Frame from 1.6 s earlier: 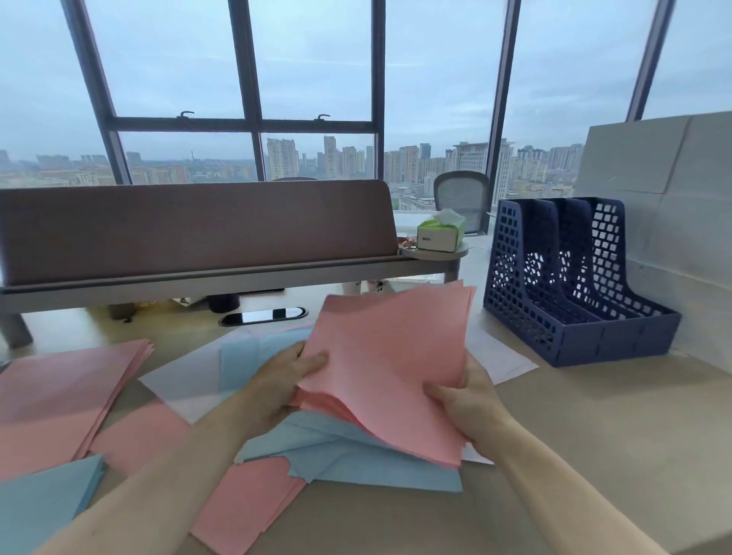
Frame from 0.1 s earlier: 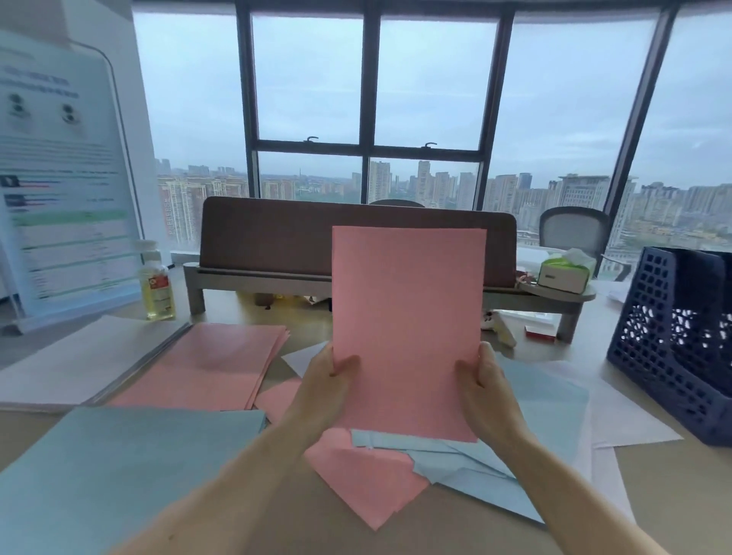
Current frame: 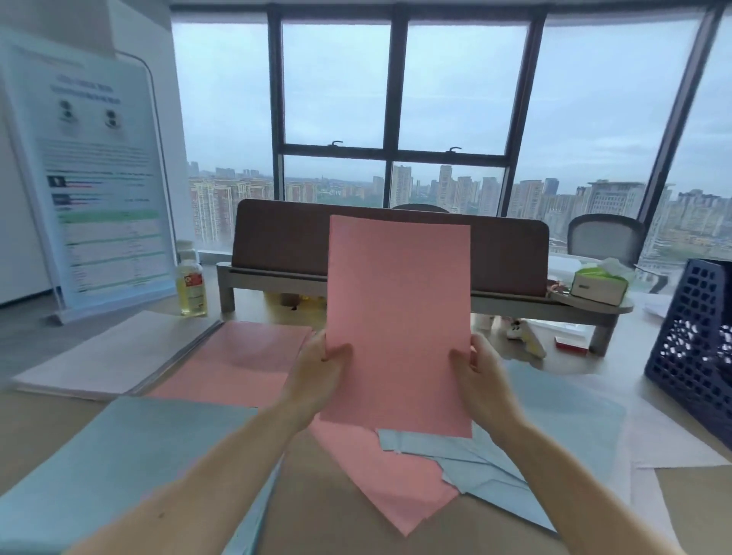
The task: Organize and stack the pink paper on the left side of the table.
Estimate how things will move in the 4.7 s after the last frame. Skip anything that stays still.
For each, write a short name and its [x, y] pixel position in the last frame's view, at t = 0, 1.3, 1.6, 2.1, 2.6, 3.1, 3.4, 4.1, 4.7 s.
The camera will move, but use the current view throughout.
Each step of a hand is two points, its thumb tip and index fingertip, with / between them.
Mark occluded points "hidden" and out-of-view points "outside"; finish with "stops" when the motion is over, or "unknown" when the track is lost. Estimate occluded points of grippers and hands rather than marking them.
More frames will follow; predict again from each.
pink paper sheets: [398, 325] [130, 352] [130, 358] [126, 358] [120, 350] [128, 346] [134, 338] [252, 359] [250, 363]
left hand: [342, 354]/[359, 345] [56, 347]/[57, 345] [59, 357]/[50, 351] [67, 361]/[58, 346] [109, 393]/[128, 367] [108, 374]/[116, 376] [110, 338]/[85, 356] [188, 370]/[186, 352] [178, 361]/[189, 348]
right hand: [457, 359]/[446, 351] [155, 355]/[158, 350] [149, 353]/[154, 355] [141, 345]/[145, 343] [139, 330]/[156, 333] [144, 327]/[162, 332] [139, 325]/[154, 334] [267, 370]/[270, 361] [245, 357]/[262, 361]

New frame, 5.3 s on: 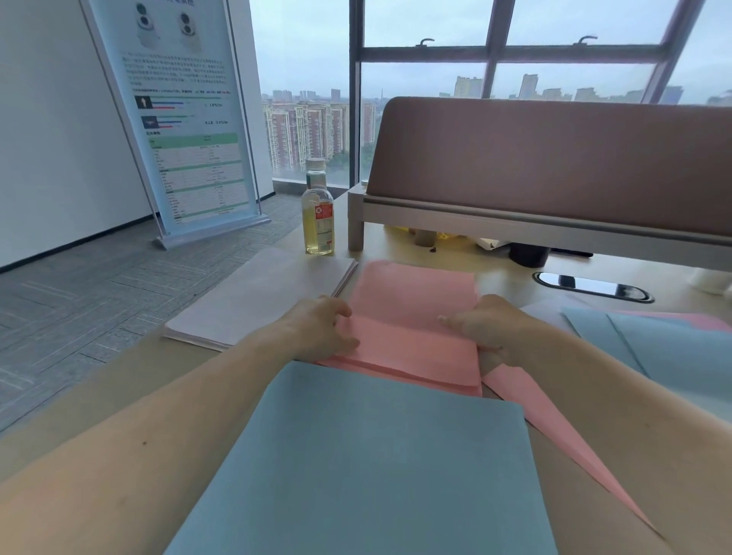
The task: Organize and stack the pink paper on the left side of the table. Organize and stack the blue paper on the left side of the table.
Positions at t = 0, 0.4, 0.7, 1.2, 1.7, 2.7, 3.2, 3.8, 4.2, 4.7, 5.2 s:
blue paper sheets: [669, 357] [669, 357] [669, 357] outside outside outside outside outside outside outside outside
left hand: [359, 341]/[351, 309] [524, 344]/[502, 318] [694, 390]/[658, 352] [722, 379]/[643, 345] [690, 370]/[648, 362] outside/[724, 329] outside [730, 393]/[701, 388] outside/[707, 377] [725, 368]/[708, 385] outside
right hand: [433, 321]/[452, 327] [586, 343]/[599, 326] outside outside outside outside outside outside outside outside outside

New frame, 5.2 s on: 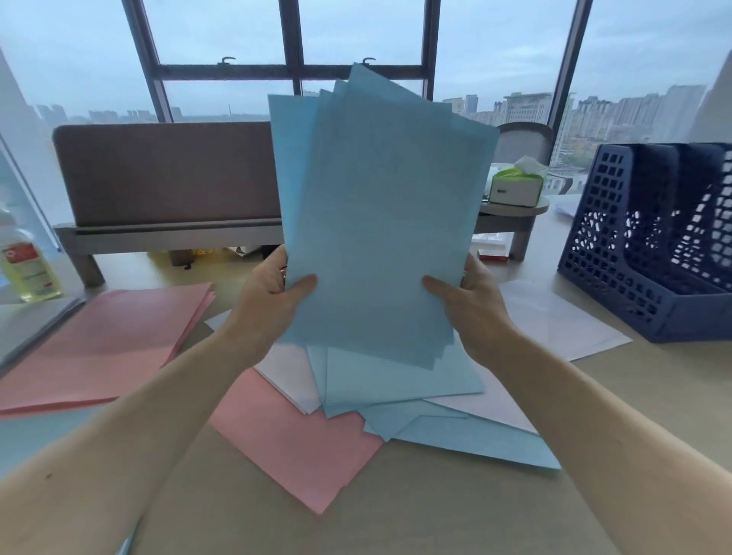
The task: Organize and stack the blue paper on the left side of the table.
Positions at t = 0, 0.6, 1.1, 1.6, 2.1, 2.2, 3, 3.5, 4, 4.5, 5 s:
blue paper sheets: [372, 223] [361, 289] [368, 350] [357, 325] [345, 322] [339, 329] [357, 339] [310, 289] [280, 304] [312, 366] [275, 292]
left hand: [315, 279]/[319, 253] [298, 285]/[303, 283] [317, 337]/[323, 336] [312, 327]/[309, 331] [303, 327]/[296, 315] [296, 333]/[288, 321] [308, 340]/[307, 334] [241, 296]/[239, 278] [195, 326]/[175, 304] [192, 363]/[192, 350] [166, 351]/[193, 336]
right hand: [423, 285]/[429, 255] [446, 290]/[440, 306] [435, 311]/[446, 333] [404, 327]/[406, 311] [411, 294]/[411, 310] [418, 300]/[433, 316] [385, 338]/[394, 327] [350, 316]/[349, 290] [315, 307]/[324, 264] [349, 356]/[334, 357] [311, 323]/[308, 298]

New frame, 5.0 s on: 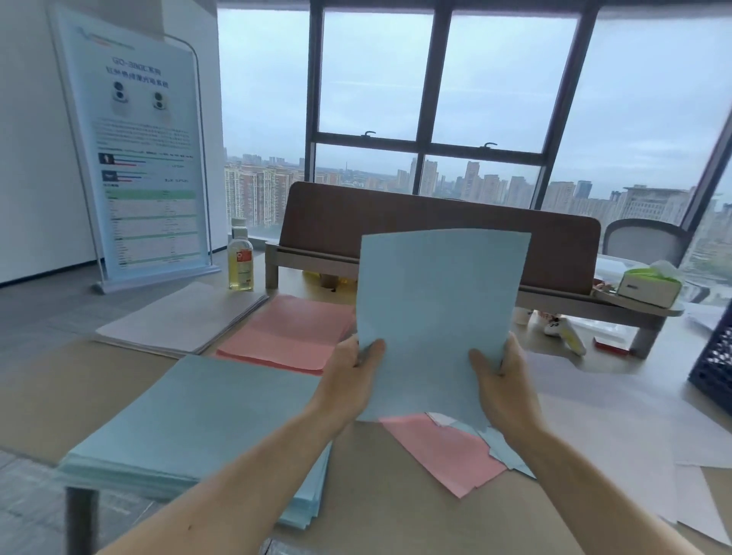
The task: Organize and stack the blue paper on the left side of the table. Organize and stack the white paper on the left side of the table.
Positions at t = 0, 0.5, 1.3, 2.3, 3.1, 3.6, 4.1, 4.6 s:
blue paper sheets: [435, 324] [282, 336] [244, 412] stops
white paper sheets: [595, 429] [595, 429] [595, 429] [595, 429] [595, 429] [621, 424] [556, 335] [524, 349]
left hand: [380, 342]/[394, 338] [166, 304]/[131, 274] [144, 408]/[140, 390] [145, 408]/[145, 410] [536, 422]/[517, 396] [545, 411]/[539, 406] [510, 350]/[508, 348] [508, 370]/[494, 338]
right hand: [474, 351]/[476, 333] [329, 306]/[315, 300] [303, 409]/[310, 402] [226, 510]/[291, 419] [567, 443]/[585, 425] [584, 457]/[604, 428] [689, 407]/[670, 421] [571, 408]/[577, 384]

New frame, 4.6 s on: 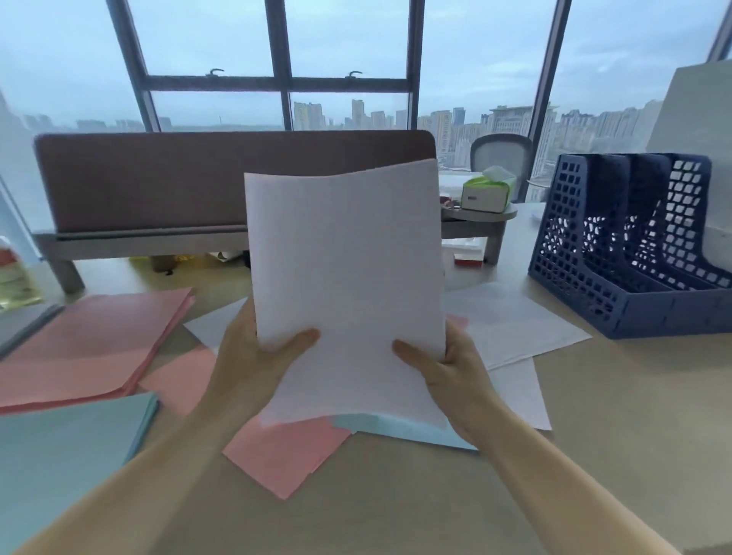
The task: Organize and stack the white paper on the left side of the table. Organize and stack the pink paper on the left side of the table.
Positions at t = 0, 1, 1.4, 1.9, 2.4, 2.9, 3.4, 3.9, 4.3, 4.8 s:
white paper sheets: [347, 295] [126, 311] outside outside outside outside stops
pink paper sheets: [332, 315] [332, 315] [332, 315] [332, 315] [332, 315] [332, 315] [332, 315] [365, 327] stops
left hand: [321, 328]/[300, 294] outside outside outside outside [52, 348]/[69, 337] [324, 339]/[311, 316] [308, 311]/[288, 315] [309, 311]/[295, 314] [306, 311]/[299, 311]
right hand: [399, 349]/[402, 320] [134, 325]/[119, 332] outside outside outside [113, 345]/[154, 328] [345, 362]/[369, 323] [378, 349]/[387, 349] [380, 348]/[382, 352] [399, 306]/[387, 304]

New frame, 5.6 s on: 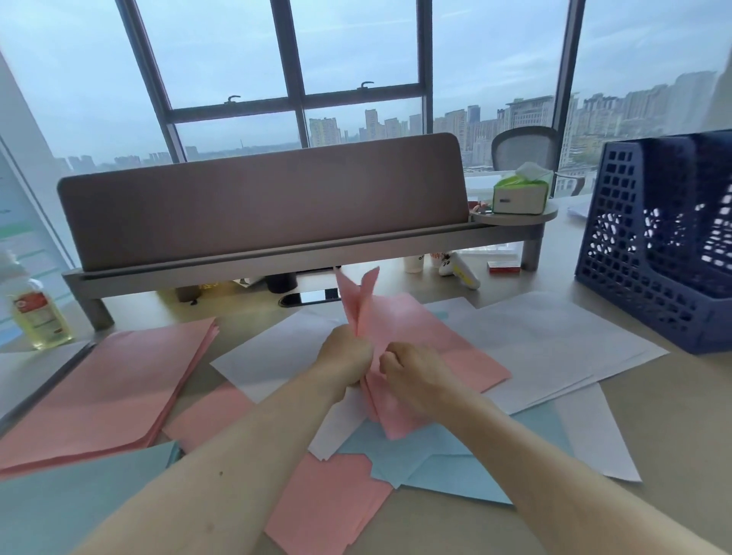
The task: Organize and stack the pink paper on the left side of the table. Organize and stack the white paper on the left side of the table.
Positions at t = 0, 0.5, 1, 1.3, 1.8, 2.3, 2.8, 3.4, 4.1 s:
pink paper sheets: [406, 349] [306, 273] [281, 367] [233, 361] [82, 371] [93, 394] stops
white paper sheets: [286, 364] [286, 364] [286, 364] [286, 364] [286, 364] [286, 364] [286, 364] [286, 364] [304, 362]
left hand: [365, 345]/[376, 342] [238, 319]/[242, 296] [195, 393]/[205, 379] [175, 375]/[188, 351] [24, 386]/[22, 381] [42, 406]/[32, 396] [111, 381]/[113, 358] [362, 456]/[343, 386] [329, 400]/[330, 385]
right hand: [388, 354]/[394, 375] [375, 303]/[374, 282] [360, 355]/[344, 357] [290, 345]/[296, 326] [166, 366]/[150, 365] [129, 393]/[155, 383] [166, 371]/[208, 349] [388, 421]/[402, 391] [389, 426]/[400, 391]

